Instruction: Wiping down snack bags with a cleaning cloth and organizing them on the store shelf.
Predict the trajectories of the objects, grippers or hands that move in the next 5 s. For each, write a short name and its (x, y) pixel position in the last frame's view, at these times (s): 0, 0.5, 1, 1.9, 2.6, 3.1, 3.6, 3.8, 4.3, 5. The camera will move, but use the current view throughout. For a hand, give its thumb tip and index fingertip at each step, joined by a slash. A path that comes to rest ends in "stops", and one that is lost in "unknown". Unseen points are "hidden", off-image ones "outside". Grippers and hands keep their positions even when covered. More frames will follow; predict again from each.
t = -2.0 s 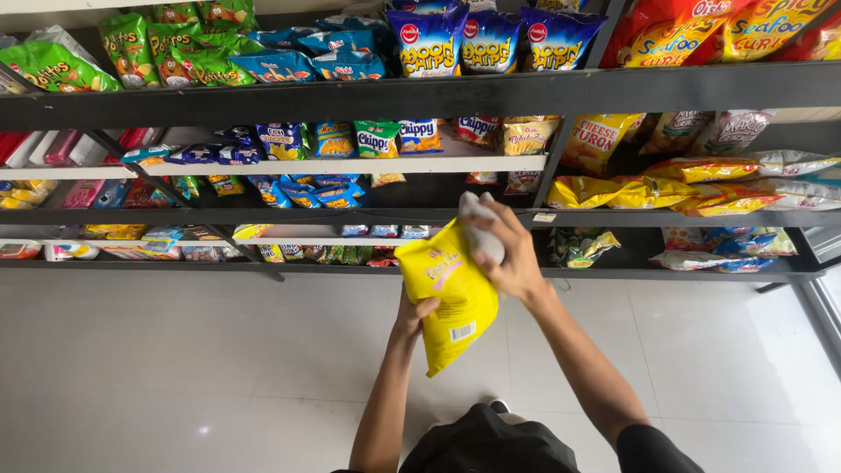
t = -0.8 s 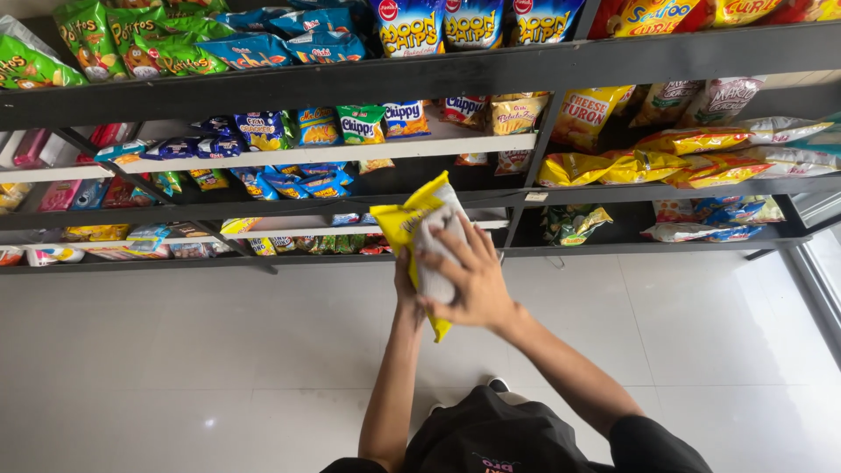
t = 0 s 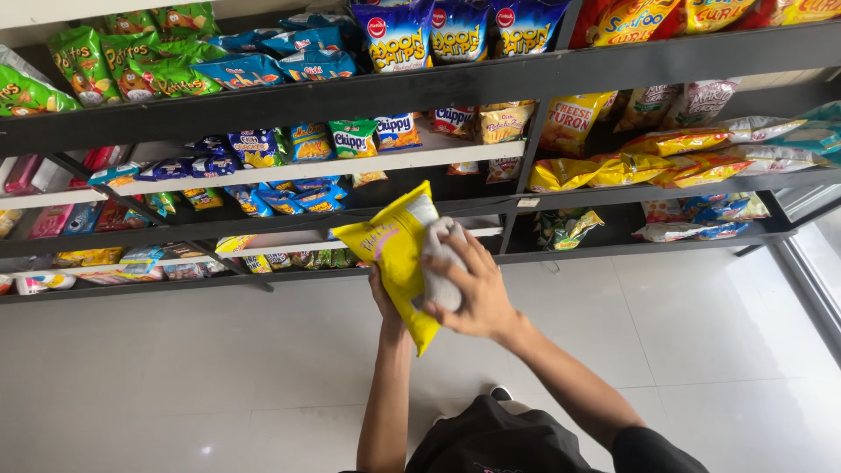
grey cleaning cloth: (442, 264) (450, 274) (455, 226) (470, 263) (540, 222) (634, 4) outside outside outside outside
yellow Oishi potato chips bag: (398, 263) (417, 279) (454, 289) (430, 242) (436, 156) outside outside outside outside outside
left hand: (372, 260)/(397, 245) (390, 269)/(420, 256) (410, 278)/(427, 259) (416, 245)/(418, 232) (468, 223)/(424, 156) outside outside outside outside outside
right hand: (422, 306)/(420, 261) (439, 316)/(436, 268) (443, 255)/(440, 218) (435, 308)/(455, 242) (492, 250)/(528, 186) (579, 60)/outside outside outside outside outside

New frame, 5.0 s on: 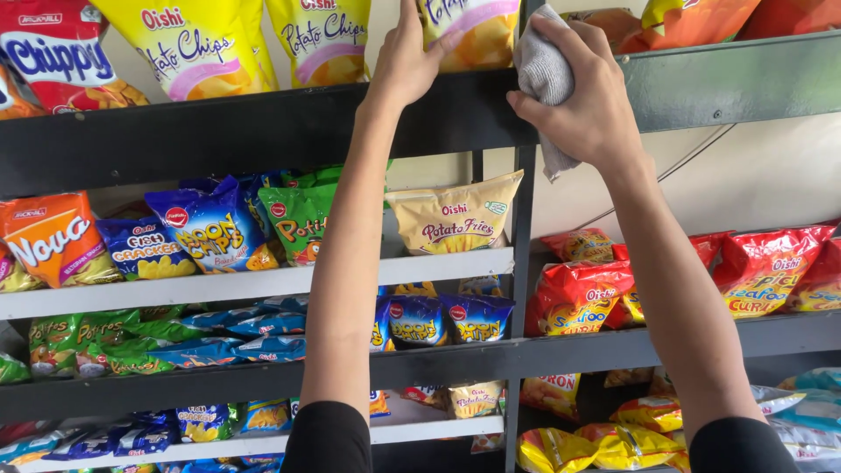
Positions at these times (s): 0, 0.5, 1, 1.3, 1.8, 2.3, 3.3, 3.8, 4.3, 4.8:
grey cleaning cloth: (545, 76) (547, 86) (458, 88) (338, 51) (247, 72) (238, 83) (217, 122) (216, 102) (214, 102) (288, 212)
yellow Oishi potato chips bag: (473, 21) (470, 29) outside outside outside outside outside outside outside hidden
yellow Oishi potato chips bag: (323, 34) (323, 34) (323, 34) (323, 34) (323, 34) (323, 34) (295, 18) outside outside (425, 131)
left hand: (454, 37)/outside (447, 58)/(413, 31) (341, 58)/(331, 36) (288, 70)/(284, 12) (267, 76)/(222, 13) (220, 73)/(181, 21) (201, 116)/(168, 65) (205, 94)/(164, 44) (200, 97)/(149, 38) (264, 213)/(269, 188)
right hand: (517, 100)/(537, 21) (519, 113)/(539, 32) (435, 134)/(440, 46) (321, 87)/outside (265, 136)/(222, 13) outside (345, 36)/outside outside outside (482, 85)/(504, 71)

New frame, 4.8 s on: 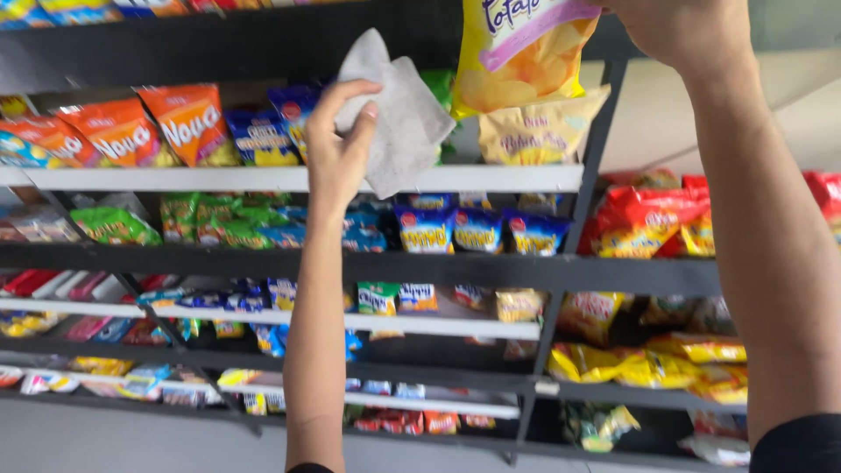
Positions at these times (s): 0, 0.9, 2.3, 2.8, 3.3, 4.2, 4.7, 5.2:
grey cleaning cloth: (392, 113) (475, 339) (473, 351) (464, 348) (450, 350) (447, 357) (440, 351) (433, 345)
yellow Oishi potato chips bag: (526, 39) (517, 272) (421, 335) (442, 345) (448, 372) (436, 351) (438, 347) (426, 335)
left hand: (372, 112)/(379, 89) (498, 298)/(489, 282) (394, 340)/(387, 325) (458, 372)/(445, 345) (464, 387)/(448, 351) (445, 383)/(424, 337) (449, 382)/(429, 340) (438, 373)/(410, 323)
right hand: (578, 1)/outside (537, 260)/(527, 220) (467, 378)/(491, 354) (446, 379)/(463, 340) (433, 373)/(435, 346) (428, 382)/(436, 354) (423, 373)/(430, 343) (414, 372)/(421, 341)

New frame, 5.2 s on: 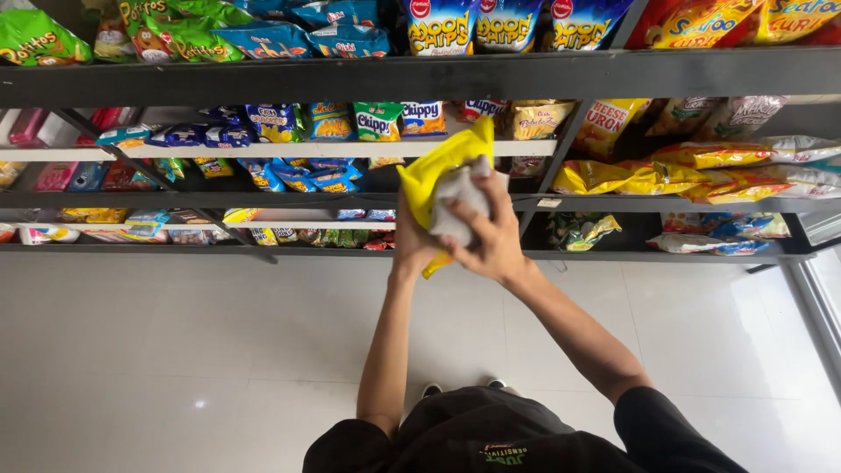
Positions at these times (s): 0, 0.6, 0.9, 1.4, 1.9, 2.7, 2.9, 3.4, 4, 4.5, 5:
grey cleaning cloth: (460, 202) (479, 185) (458, 210) (484, 194) (497, 182) (459, 228) (494, 185) (471, 232) (497, 226) (492, 234) (530, 252)
yellow Oishi potato chips bag: (440, 189) (440, 216) (454, 216) (447, 230) (449, 227) (437, 200) (462, 232) (424, 212) (431, 211) (437, 224) (475, 227)
left hand: (460, 232)/(422, 177) (465, 241)/(433, 204) (473, 250)/(446, 202) (476, 256)/(445, 203) (469, 248)/(435, 205) (471, 231)/(440, 195) (491, 253)/(468, 214) (378, 229)/(405, 207) (406, 218)/(411, 206) (425, 222)/(416, 209) (458, 208)/(409, 185)
right hand: (439, 235)/(444, 199) (455, 214)/(464, 169) (436, 245)/(443, 204) (461, 224)/(471, 181) (474, 203)/(482, 166) (433, 258)/(436, 225) (472, 201)/(481, 167) (451, 258)/(464, 220) (476, 247)/(489, 210) (474, 270)/(481, 226) (512, 267)/(523, 206)

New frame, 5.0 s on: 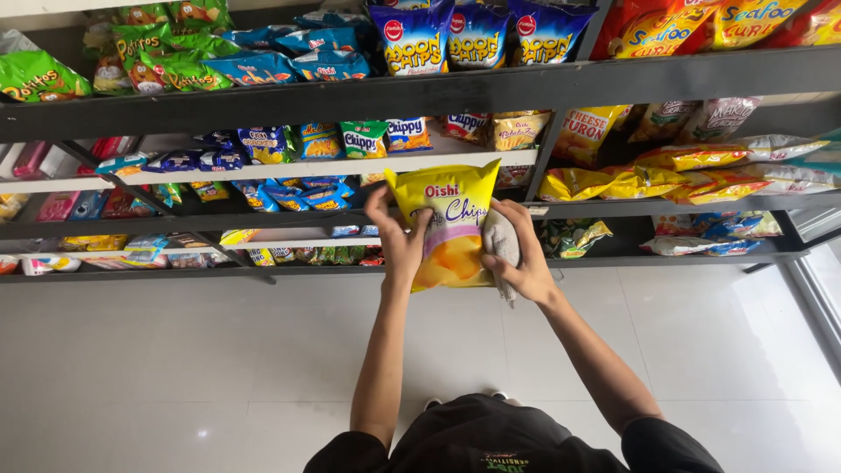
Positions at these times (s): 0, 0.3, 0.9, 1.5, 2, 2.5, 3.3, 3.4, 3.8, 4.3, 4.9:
grey cleaning cloth: (499, 247) (497, 247) (464, 219) (432, 234) (460, 215) (464, 205) (460, 194) (419, 206) (419, 209) (410, 169) (466, 48)
yellow Oishi potato chips bag: (447, 226) (447, 238) (427, 257) (425, 207) (428, 234) (426, 233) (368, 213) (383, 207) (385, 207) (367, 139) (377, 6)
left hand: (431, 208)/(384, 189) (407, 204)/(405, 178) (387, 245)/(426, 226) (403, 234)/(411, 207) (450, 267)/(434, 223) (447, 259)/(424, 223) (383, 228)/(356, 211) (388, 228)/(375, 208) (389, 226)/(375, 173) (384, 169)/(358, 137) (428, 66)/(385, 7)
right hand: (482, 262)/(491, 204) (480, 276)/(491, 218) (441, 239)/(458, 194) (412, 270)/(411, 232) (448, 237)/(447, 202) (448, 227)/(454, 192) (452, 191)/(460, 160) (410, 226)/(414, 185) (385, 254)/(411, 177) (375, 197)/(392, 141) (422, 93)/(429, 3)

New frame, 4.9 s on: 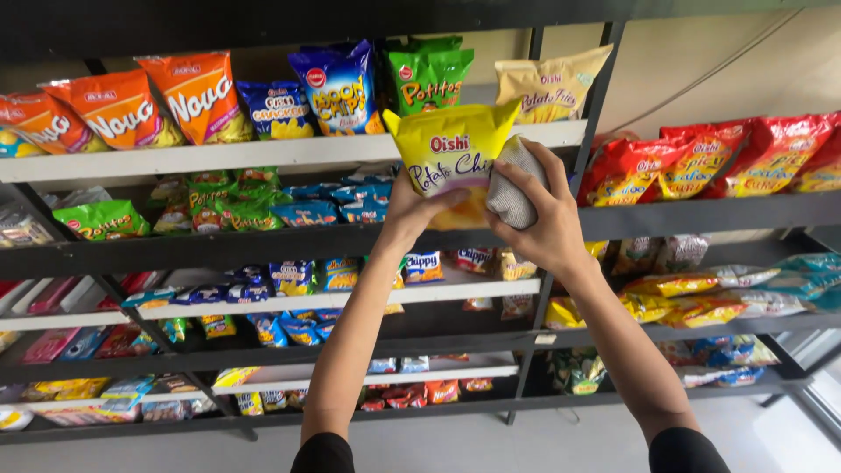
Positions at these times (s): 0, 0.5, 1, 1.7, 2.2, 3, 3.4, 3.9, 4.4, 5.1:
grey cleaning cloth: (515, 185) (549, 77) outside outside outside outside outside outside outside outside
yellow Oishi potato chips bag: (449, 163) outside outside outside outside outside outside outside outside hidden
left hand: (481, 196)/(450, 163) outside outside outside outside outside outside outside outside outside
right hand: (483, 211)/(495, 162) (516, 115)/(530, 54) (519, 18)/outside (527, 8)/outside (545, 2)/outside (547, 6)/outside (548, 13)/outside (533, 7)/outside (447, 11)/outside outside

